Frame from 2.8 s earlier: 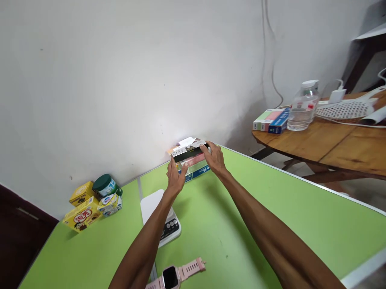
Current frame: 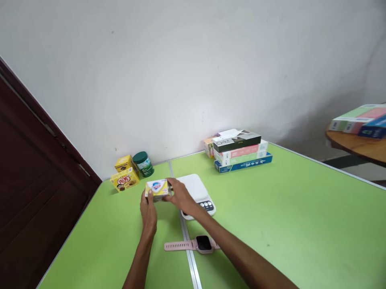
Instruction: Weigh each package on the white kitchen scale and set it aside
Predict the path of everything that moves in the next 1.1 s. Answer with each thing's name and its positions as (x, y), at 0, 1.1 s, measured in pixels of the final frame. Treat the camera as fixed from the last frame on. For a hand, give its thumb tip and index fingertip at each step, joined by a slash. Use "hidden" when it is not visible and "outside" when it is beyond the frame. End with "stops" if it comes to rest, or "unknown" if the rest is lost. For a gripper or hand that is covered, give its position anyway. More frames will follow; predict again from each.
yellow and white soap box: (157, 189) (187, 185)
right hand: (164, 199)/(163, 182) (211, 184)/(208, 181)

